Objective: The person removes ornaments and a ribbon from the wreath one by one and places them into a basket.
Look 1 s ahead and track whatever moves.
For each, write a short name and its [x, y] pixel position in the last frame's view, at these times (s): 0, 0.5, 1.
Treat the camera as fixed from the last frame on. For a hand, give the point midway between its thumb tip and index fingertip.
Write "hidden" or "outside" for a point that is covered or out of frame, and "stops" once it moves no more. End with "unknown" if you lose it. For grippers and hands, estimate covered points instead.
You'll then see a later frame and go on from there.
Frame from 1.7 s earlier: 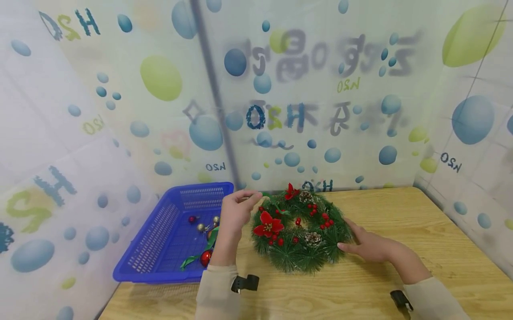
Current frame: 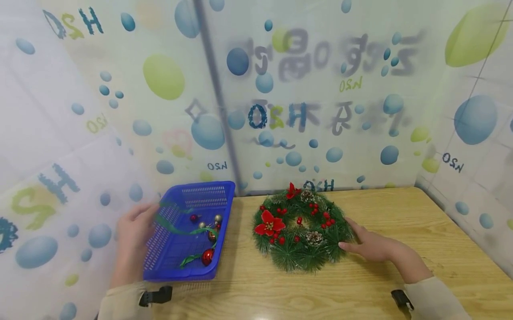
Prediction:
green ribbon: [167, 222] [167, 234] [181, 253]
left hand: [154, 204] [154, 215] [160, 212]

